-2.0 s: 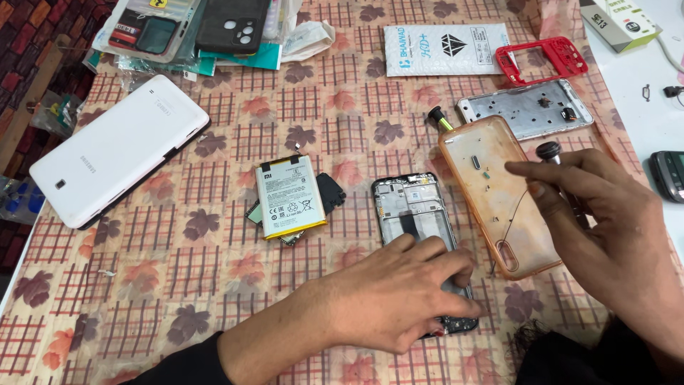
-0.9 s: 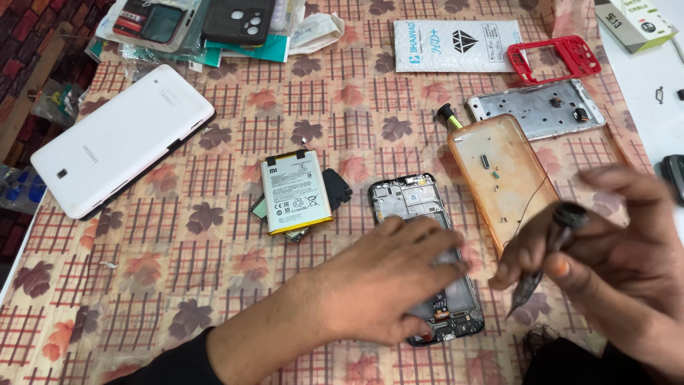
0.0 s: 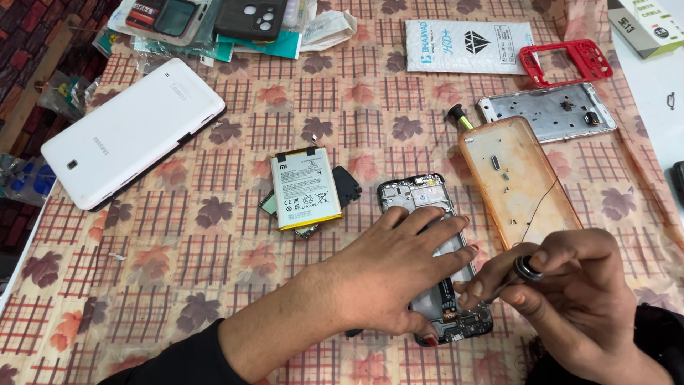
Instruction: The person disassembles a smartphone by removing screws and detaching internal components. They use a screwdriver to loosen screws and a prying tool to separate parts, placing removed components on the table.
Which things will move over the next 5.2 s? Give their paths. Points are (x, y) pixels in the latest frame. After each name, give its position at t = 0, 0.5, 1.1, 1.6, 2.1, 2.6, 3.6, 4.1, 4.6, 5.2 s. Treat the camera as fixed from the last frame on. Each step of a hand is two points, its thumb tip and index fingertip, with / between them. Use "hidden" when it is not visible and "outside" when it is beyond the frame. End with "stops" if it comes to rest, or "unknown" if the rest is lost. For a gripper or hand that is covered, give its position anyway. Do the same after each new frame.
silver precision screwdriver: (507, 282) (500, 265) (500, 269) (506, 277) (556, 256) (526, 261) (503, 316) (513, 294) (510, 310) (583, 271)
small charging port circuit board: (466, 325) (466, 325) (466, 325) (466, 325) (460, 319) (380, 297) stops
left hand: (422, 342)/(465, 254) (424, 343)/(466, 252) (426, 345)/(471, 249) (432, 345)/(456, 292) (461, 333)/(455, 320) (426, 256)/(409, 237) (444, 225)/(445, 214) (443, 226)/(441, 222) (448, 242)/(444, 227) (450, 236)/(455, 224)
right hand: (515, 290)/(539, 261) (513, 257)/(529, 222) (514, 261)/(538, 227) (522, 264)/(538, 226) (591, 226)/(610, 209) (550, 239)/(566, 211) (478, 338)/(475, 326) (507, 306)/(490, 308) (499, 327)/(488, 317) (601, 255)/(557, 273)

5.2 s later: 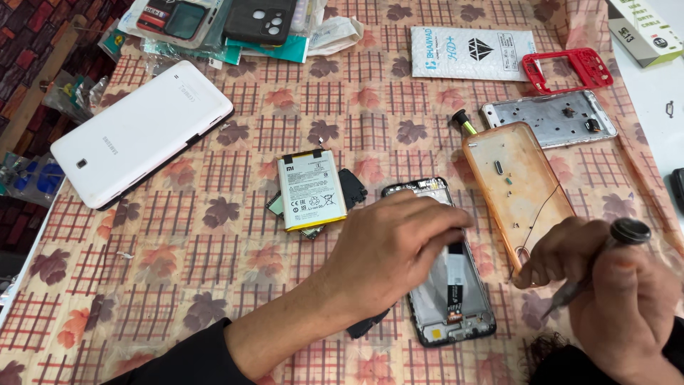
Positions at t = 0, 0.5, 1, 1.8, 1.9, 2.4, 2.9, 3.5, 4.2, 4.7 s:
silver precision screwdriver: (588, 273) (513, 293) (495, 375) (551, 256) (531, 266) (525, 272) (583, 225) (548, 254) (529, 348) (540, 327)
opened smartphone frame: (439, 262) (436, 245) (441, 290) stops
black speaker module: (367, 323) (367, 323) (367, 323) (364, 323) (363, 324) (390, 311) (388, 285) (412, 276) (480, 264) (482, 260)
small charging port circuit board: (390, 295) (390, 295) (390, 295) (378, 298) (379, 298) hidden hidden (378, 293) (450, 295) (461, 297)
left hand: (458, 237)/(463, 226) (450, 215)/(455, 195) (401, 217)/(385, 205) (372, 325)/(366, 274) (377, 335)/(372, 271) (369, 324)/(361, 292) (368, 281)/(387, 258) (392, 275)/(410, 264) (463, 271)/(486, 233) (469, 274)/(485, 226)
right hand: (605, 257)/(562, 275) (499, 303)/(488, 292) outside (545, 272)/(523, 271) (519, 280)/(505, 276) (512, 286)/(500, 276) (555, 218)/(559, 198) (520, 259)/(505, 234) (477, 341)/(471, 306) (511, 321)/(488, 296)

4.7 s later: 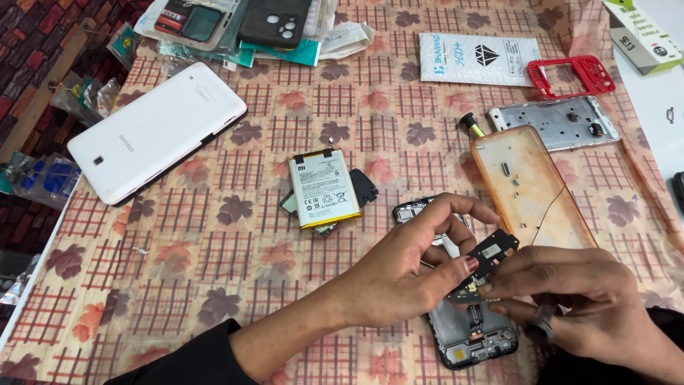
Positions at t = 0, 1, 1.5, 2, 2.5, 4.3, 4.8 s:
silver precision screwdriver: (544, 319) (533, 289) (510, 326) (502, 325) (518, 313) hidden (629, 324)
opened smartphone frame: (454, 281) (454, 281) (454, 281) (454, 281) (454, 281) (454, 256) (454, 260)
black speaker module: (489, 252) (455, 262) (446, 252) (445, 254) (449, 266) hidden hidden
small charging port circuit board: (468, 289) (484, 296) (485, 310) (487, 327) (489, 347) hidden hidden
left hand: (477, 266)/(492, 221) (455, 291)/(477, 254) (466, 271)/(473, 255) (463, 273)/(469, 262) (468, 293)/(473, 281) (474, 344)/(454, 342) (481, 348)/(466, 342)
right hand: (515, 314)/(493, 290) (509, 301)/(503, 271) (496, 343)/(471, 336) (490, 350)/(473, 336) (506, 334)/(495, 324) outside/(599, 376) (567, 289)/(559, 330)

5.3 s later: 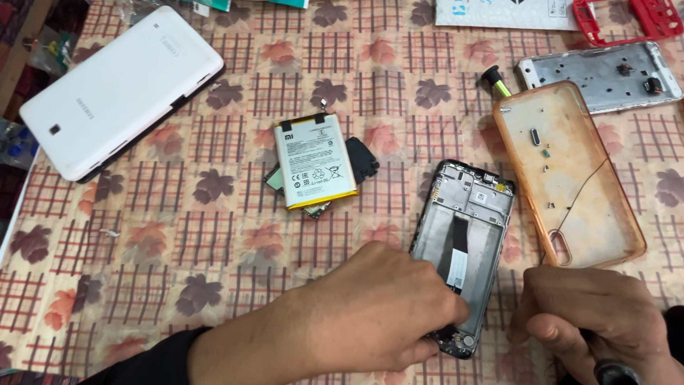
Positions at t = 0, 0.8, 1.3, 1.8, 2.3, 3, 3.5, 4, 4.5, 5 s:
silver precision screwdriver: (601, 358) (578, 358) (569, 355) (567, 358) (566, 357) (563, 358) (558, 363) (536, 370) (529, 366) (528, 362)
left hand: (424, 353)/(425, 325) (434, 367)/(432, 329) (427, 351)/(424, 329) (447, 364)/(436, 326) (455, 367)/(434, 327) (461, 366)/(441, 341) (442, 345)/(436, 342) (459, 369)/(452, 336) (438, 365)/(441, 324) (440, 361)/(436, 333)
right hand: (524, 318)/(528, 329) (508, 329)/(512, 337) (502, 331)/(507, 341) (499, 331)/(502, 342) (501, 336)/(502, 343) (498, 330)/(503, 339) (495, 363)/(507, 351) (504, 381)/(516, 367) (506, 378)/(490, 363) (508, 374)/(488, 362)

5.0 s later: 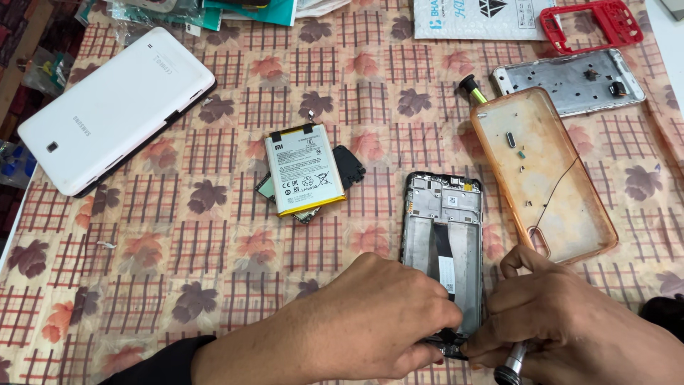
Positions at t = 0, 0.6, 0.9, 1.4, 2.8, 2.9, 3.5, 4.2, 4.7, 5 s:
silver precision screwdriver: (516, 358) (498, 350) (482, 349) (508, 354) (543, 325) (539, 325) (534, 325) (528, 331) stops
opened smartphone frame: (441, 266) (440, 266) (439, 265) (440, 254) (443, 250) (444, 250) (443, 256) stops
small charging port circuit board: (447, 344) (534, 244) stops
left hand: (431, 359)/(427, 332) (426, 376)/(413, 332) (418, 369)/(403, 334) (428, 361)/(415, 312) (421, 369)/(411, 294) (422, 367)/(410, 293) (423, 370)/(405, 303) (423, 368)/(408, 301) (427, 368)/(409, 302) (414, 368)/(408, 303)
right hand: (497, 371)/(478, 360) (495, 372)/(471, 341) (481, 374)/(470, 335) (492, 352)/(485, 325) (554, 343)/(548, 337) (544, 341)/(539, 333) (530, 343)/(530, 329) (532, 346)/(540, 343) (530, 347)/(534, 339) (531, 345)/(533, 338)

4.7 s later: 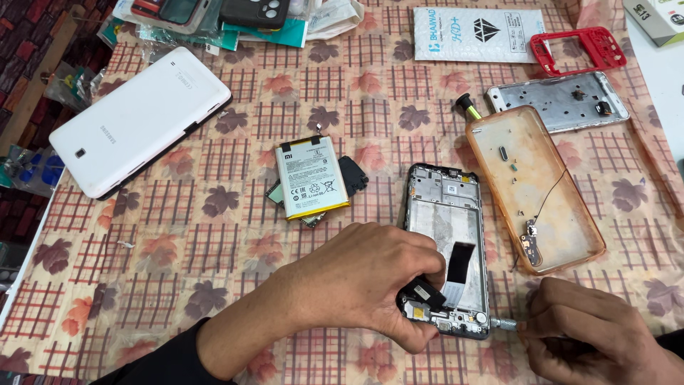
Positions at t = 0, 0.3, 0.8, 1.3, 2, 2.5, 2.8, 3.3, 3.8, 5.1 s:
silver precision screwdriver: (526, 327) (524, 325) (525, 332) (551, 339) (477, 327) (491, 301) (489, 299) (501, 297) (523, 264) (559, 238)
opened smartphone frame: (445, 251) (442, 251) (443, 252) (444, 250) (437, 255) (441, 260) (439, 260) (440, 259) (433, 264) (426, 287)
black speaker module: (424, 293) (421, 299) (426, 310) (427, 308) (423, 294) (422, 301) (424, 303) (426, 313) (424, 319) (411, 245)
left hand: (429, 356)/(412, 297) (417, 357)/(411, 298) (415, 363)/(412, 299) (418, 346)/(413, 295) (420, 333)/(418, 289) (422, 335)/(418, 291) (423, 337)/(421, 294) (416, 330)/(427, 315) (414, 338)/(421, 313) (437, 268)/(438, 256)
right hand: (528, 345)/(532, 337) (529, 343)/(531, 335) (528, 343)/(542, 342) (571, 338)/(582, 335) (475, 341)/(465, 312) (482, 323)/(476, 301) (478, 316)/(468, 301) (479, 310)/(469, 305) (517, 276)/(492, 270) (537, 253)/(545, 227)

